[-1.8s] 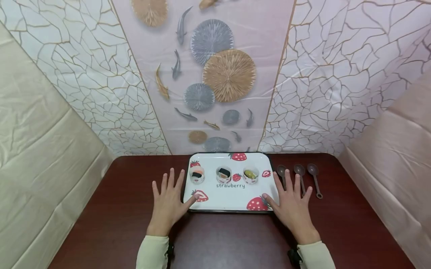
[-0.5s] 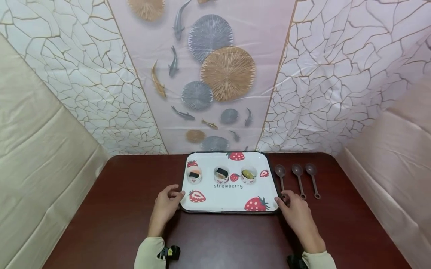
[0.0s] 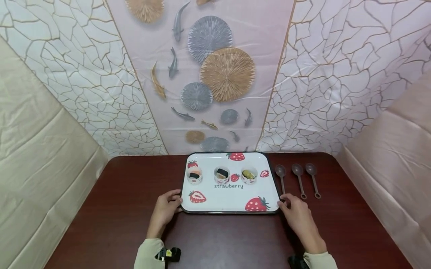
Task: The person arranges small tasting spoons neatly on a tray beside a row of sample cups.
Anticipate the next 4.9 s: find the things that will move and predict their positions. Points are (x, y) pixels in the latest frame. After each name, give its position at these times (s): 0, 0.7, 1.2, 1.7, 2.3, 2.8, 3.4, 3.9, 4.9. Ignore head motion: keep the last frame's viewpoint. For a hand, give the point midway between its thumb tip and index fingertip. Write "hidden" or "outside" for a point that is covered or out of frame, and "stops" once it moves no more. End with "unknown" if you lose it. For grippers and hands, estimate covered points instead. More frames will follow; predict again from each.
small brown spoon: (282, 181) (282, 181) (282, 182) (282, 181) (282, 180) (282, 180) (280, 176) (275, 175) (252, 171)
right hand: (283, 199) (290, 194) (288, 194) (289, 195) (289, 194) (287, 190) (281, 188) (275, 188) (255, 186)

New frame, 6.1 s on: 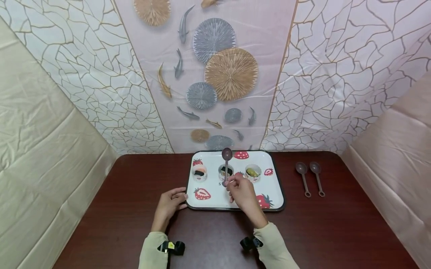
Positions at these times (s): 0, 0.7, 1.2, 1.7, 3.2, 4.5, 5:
small brown spoon: (226, 167) (218, 169) (213, 170) (213, 172) (213, 177) stops
right hand: (230, 182) (222, 183) (219, 184) (217, 185) (218, 187) (273, 191) (294, 189)

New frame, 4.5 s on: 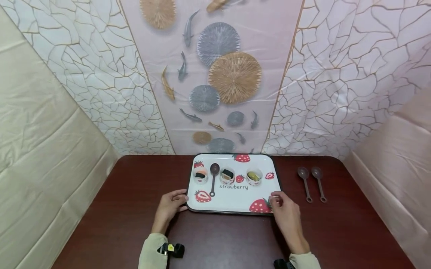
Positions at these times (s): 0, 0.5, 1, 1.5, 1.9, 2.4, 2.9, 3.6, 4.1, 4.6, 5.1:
small brown spoon: (306, 184) (306, 184) (306, 184) (306, 184) (305, 183) (305, 184) (303, 183) (294, 178) (281, 175) (266, 172) (263, 167)
right hand: (275, 195) (295, 193) (305, 191) (309, 193) (310, 195) (309, 197) (305, 194) (297, 189) (284, 188) (271, 185) (267, 182)

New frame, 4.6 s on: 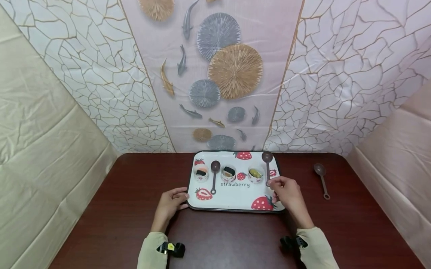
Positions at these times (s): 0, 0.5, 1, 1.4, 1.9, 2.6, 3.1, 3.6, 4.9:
small brown spoon: (268, 169) (265, 164) (258, 162) (250, 162) (246, 164) (243, 170) (241, 177) (240, 180) (242, 176)
right hand: (273, 182) (269, 179) (262, 177) (257, 176) (252, 179) (248, 184) (247, 189) (248, 194) (256, 186)

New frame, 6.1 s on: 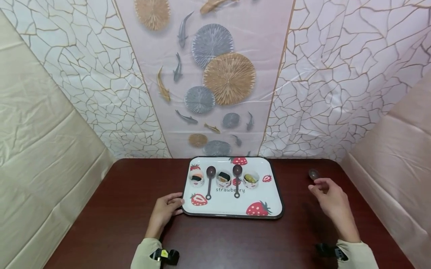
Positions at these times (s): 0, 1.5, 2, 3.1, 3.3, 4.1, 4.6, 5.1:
small brown spoon: (316, 185) (318, 186) (319, 186) (304, 172) (300, 170) (278, 170) (266, 175) (262, 180)
right hand: (315, 183) (321, 199) (320, 196) (305, 184) (301, 184) (282, 185) (271, 191) (270, 195)

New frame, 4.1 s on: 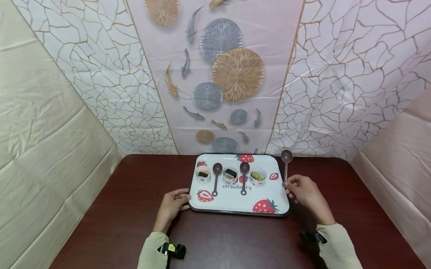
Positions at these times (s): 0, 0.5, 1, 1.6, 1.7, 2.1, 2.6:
small brown spoon: (286, 168) (273, 173) (269, 178) stops
right hand: (289, 183) (279, 189) (277, 193) (277, 193) (278, 193) (278, 190) unknown

